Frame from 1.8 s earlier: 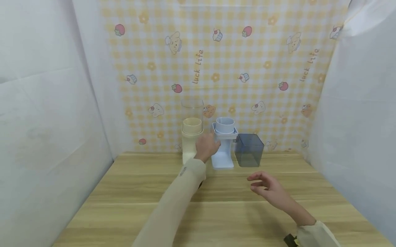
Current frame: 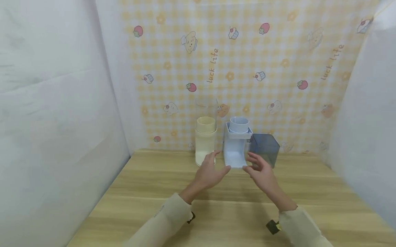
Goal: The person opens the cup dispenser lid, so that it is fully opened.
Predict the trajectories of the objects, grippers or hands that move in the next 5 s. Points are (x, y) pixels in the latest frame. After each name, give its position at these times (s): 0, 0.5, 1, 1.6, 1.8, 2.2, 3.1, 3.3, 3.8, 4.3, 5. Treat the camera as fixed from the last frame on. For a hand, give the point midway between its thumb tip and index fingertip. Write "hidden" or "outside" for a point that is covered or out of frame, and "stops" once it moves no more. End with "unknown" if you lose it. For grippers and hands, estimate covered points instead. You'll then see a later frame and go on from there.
cream cup dispenser stand: (205, 140) (205, 140) (205, 140) (205, 140) (205, 140) (201, 142) (200, 145) (199, 147) (201, 154) (204, 161) (206, 173)
clear plastic dispenser lid: (207, 113) (207, 113) (207, 113) (207, 113) (207, 113) (205, 114) (203, 117) (203, 118) (206, 123) (209, 128) (213, 137)
left hand: (222, 160) (221, 158) (214, 165) (211, 166) (210, 168) (209, 168) (210, 169) (204, 165) (191, 162) (187, 159) (186, 160)
right hand: (243, 160) (234, 144) (219, 127) (209, 109) (205, 105) (203, 110) (203, 112) (204, 114) (209, 119) (213, 125) (219, 135)

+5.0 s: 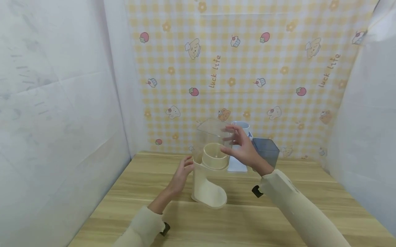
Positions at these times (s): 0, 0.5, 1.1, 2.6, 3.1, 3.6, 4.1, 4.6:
cream cup dispenser stand: (209, 174) (211, 184) (215, 194) (214, 194) (215, 193) (216, 195) stops
clear plastic dispenser lid: (215, 139) (216, 147) (220, 156) stops
left hand: (189, 161) (192, 167) (201, 177) stops
right hand: (221, 138) (226, 144) (230, 151) (223, 154) (227, 156) stops

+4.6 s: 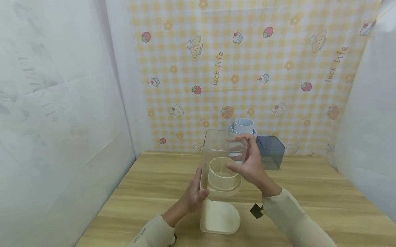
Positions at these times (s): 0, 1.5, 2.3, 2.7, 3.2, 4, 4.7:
left hand: (206, 176) (209, 174) (207, 176) (207, 177) (212, 176) (215, 179) (216, 179)

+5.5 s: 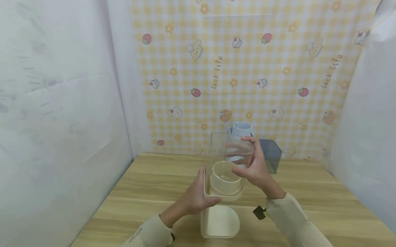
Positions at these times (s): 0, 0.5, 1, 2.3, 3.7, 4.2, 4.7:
clear plastic dispenser lid: (230, 156) (232, 157) (236, 152) (273, 140) (268, 153) (270, 159) (275, 163)
right hand: (235, 153) (238, 155) (242, 155) (286, 133) (275, 149) (279, 155) (282, 158)

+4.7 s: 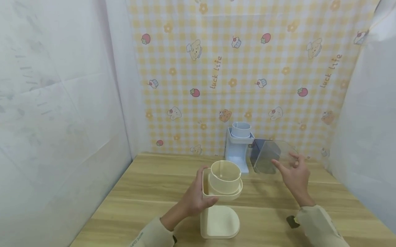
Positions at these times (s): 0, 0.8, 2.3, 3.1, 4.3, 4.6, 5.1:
cream cup dispenser stand: (221, 198) (221, 199) (221, 197) (224, 194) (226, 184) (226, 179) (232, 175)
clear plastic dispenser lid: (274, 163) (276, 170) (275, 175) stops
left hand: (212, 181) (212, 182) (212, 178) (212, 173) (213, 163) (212, 160) (225, 157)
right hand: (281, 158) (278, 162) (275, 166) (280, 166) (278, 167) stops

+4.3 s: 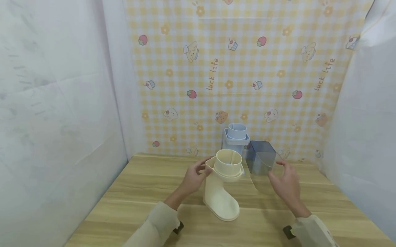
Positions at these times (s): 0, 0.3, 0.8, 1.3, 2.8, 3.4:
cream cup dispenser stand: (222, 185) (222, 180) (228, 176) (233, 174) (240, 168) (240, 167)
left hand: (209, 164) (209, 161) (221, 158) (227, 155) (235, 150) (236, 149)
right hand: (273, 168) (272, 170) (272, 170) (272, 169) (271, 168) (263, 170)

